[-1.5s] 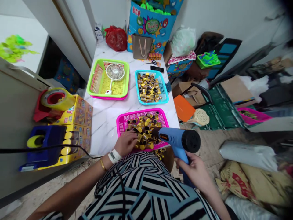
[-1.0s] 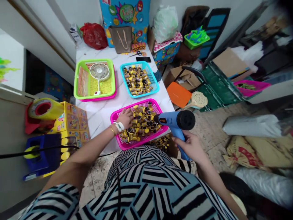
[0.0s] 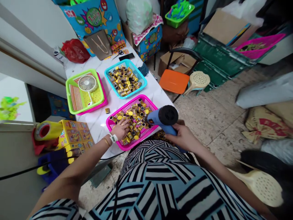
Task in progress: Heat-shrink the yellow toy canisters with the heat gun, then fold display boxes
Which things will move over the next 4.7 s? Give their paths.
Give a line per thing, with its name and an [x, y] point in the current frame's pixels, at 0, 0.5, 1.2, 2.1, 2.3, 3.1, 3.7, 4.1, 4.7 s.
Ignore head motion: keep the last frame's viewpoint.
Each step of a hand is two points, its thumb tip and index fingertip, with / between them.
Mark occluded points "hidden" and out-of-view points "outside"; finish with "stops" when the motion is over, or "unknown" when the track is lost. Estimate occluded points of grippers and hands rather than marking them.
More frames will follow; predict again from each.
blue heat gun: [163, 119] [149, 122] [162, 117] [166, 121] [162, 120] [155, 125] [154, 117] [165, 125] [150, 121]
left hand: [128, 132]/[130, 131] [128, 131]/[131, 128] [130, 130]/[134, 128] [140, 125]/[140, 123] [135, 136]/[132, 137] [132, 127]/[132, 126] [130, 133]/[130, 132] [130, 114]/[131, 114] [135, 100]/[137, 101]
right hand: [166, 135]/[166, 133] [156, 136]/[156, 135] [162, 134]/[163, 133] [163, 136]/[165, 134] [159, 135]/[161, 134] [156, 139]/[157, 138] [155, 133]/[156, 133] [163, 142]/[162, 139] [152, 137]/[152, 135]

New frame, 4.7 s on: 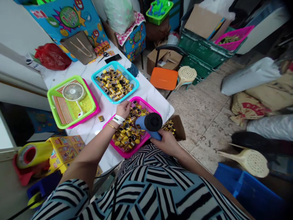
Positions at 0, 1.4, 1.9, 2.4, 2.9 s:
blue heat gun: [150, 124] [177, 123] [176, 121] [169, 117] [155, 129]
left hand: [130, 104]/[132, 105] [153, 135]/[150, 130] [145, 141]/[145, 141] [139, 143]/[140, 143] [139, 151]/[139, 149]
right hand: [155, 140]/[154, 138] [174, 138]/[176, 136] [180, 137]/[180, 135] [175, 136]/[175, 133] [165, 146]/[164, 142]

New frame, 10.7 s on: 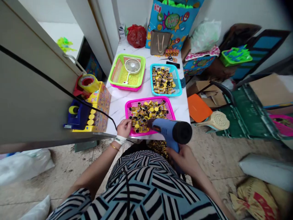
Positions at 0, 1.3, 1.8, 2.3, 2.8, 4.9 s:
blue heat gun: [172, 131] [183, 127] [188, 141] [182, 156] [179, 164] [179, 154]
pink basket of yellow canisters: [150, 116] [145, 112] [146, 110] [144, 107] stops
left hand: [130, 122]/[131, 122] [125, 114]/[124, 114] [140, 116]/[143, 114] [162, 139]/[167, 132] [163, 140]/[168, 133] [163, 140]/[167, 130]
right hand: [167, 148]/[169, 153] [173, 136]/[174, 142] [176, 147]/[174, 156] unknown

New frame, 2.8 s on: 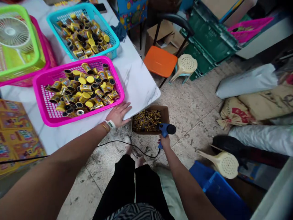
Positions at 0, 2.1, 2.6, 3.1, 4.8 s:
blue heat gun: [166, 130] [164, 120] [166, 120] [160, 119] [148, 116]
right hand: [160, 134]/[161, 134] [164, 125]/[165, 126] [164, 125]/[166, 127] [156, 124]/[156, 126] [147, 120]/[149, 120]

